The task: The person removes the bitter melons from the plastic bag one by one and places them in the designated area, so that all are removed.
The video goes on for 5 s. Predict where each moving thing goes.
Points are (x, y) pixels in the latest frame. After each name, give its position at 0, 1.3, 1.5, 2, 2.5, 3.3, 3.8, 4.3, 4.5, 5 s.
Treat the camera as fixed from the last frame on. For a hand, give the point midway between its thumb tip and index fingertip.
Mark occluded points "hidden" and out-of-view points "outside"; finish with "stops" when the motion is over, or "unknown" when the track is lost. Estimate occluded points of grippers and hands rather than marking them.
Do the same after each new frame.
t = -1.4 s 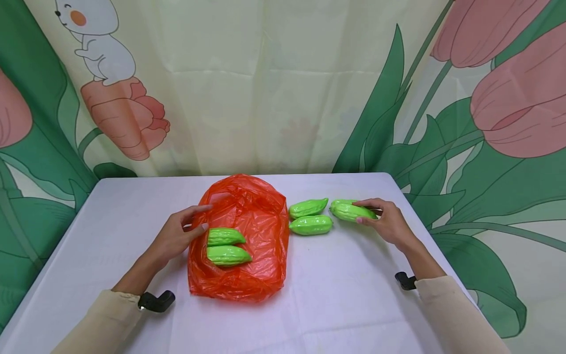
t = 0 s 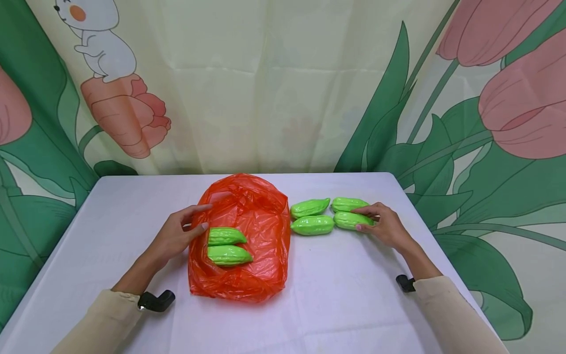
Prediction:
green bitter melon: (227, 236) (227, 236) (227, 236) (227, 236) (227, 236) (227, 236) (226, 235) (226, 234) (228, 232) (237, 226)
right hand: (358, 220) (315, 202) (303, 203) (271, 206) (241, 213) (220, 226) (217, 234) (220, 233) (226, 230) (241, 225)

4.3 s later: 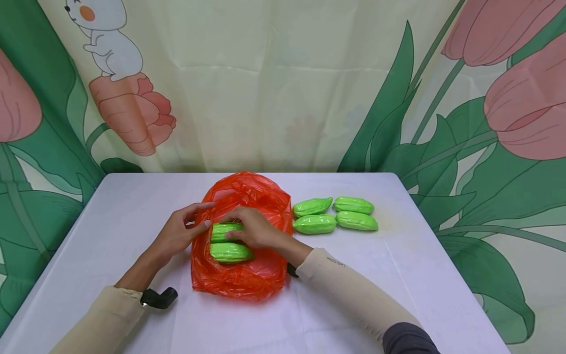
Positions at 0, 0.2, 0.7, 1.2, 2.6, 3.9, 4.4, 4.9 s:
green bitter melon: (229, 232) (231, 230) (240, 225) (255, 217) (307, 219) (318, 239) stops
right hand: (223, 231) (229, 228) (243, 223) (259, 216) (313, 218) (323, 240) stops

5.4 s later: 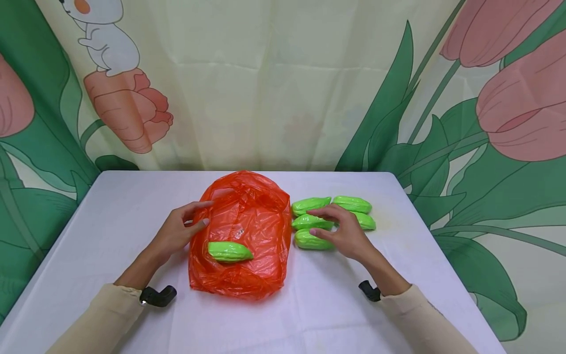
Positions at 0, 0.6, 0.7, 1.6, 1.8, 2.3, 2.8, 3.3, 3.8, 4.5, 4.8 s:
green bitter melon: (230, 251) (230, 251) (230, 251) (230, 251) (228, 251) (228, 250) (228, 250) (231, 244) (245, 226) (279, 214) (302, 213)
right hand: (311, 224) (263, 225) (255, 228) (225, 244) (224, 245) (222, 249) (220, 252) (228, 245) (247, 227) (283, 216) (306, 214)

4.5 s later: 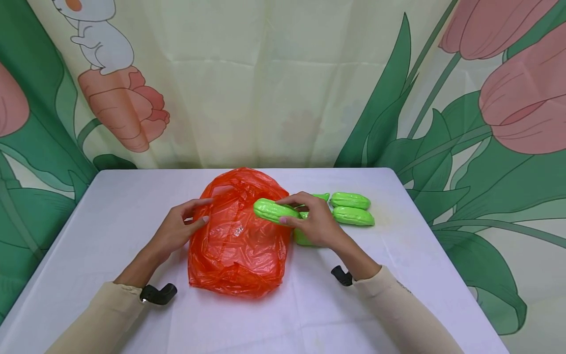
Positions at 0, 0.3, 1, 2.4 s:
green bitter melon: (277, 212) (300, 210) (343, 211) (359, 235)
right hand: (281, 214) (304, 211) (349, 211) (366, 236)

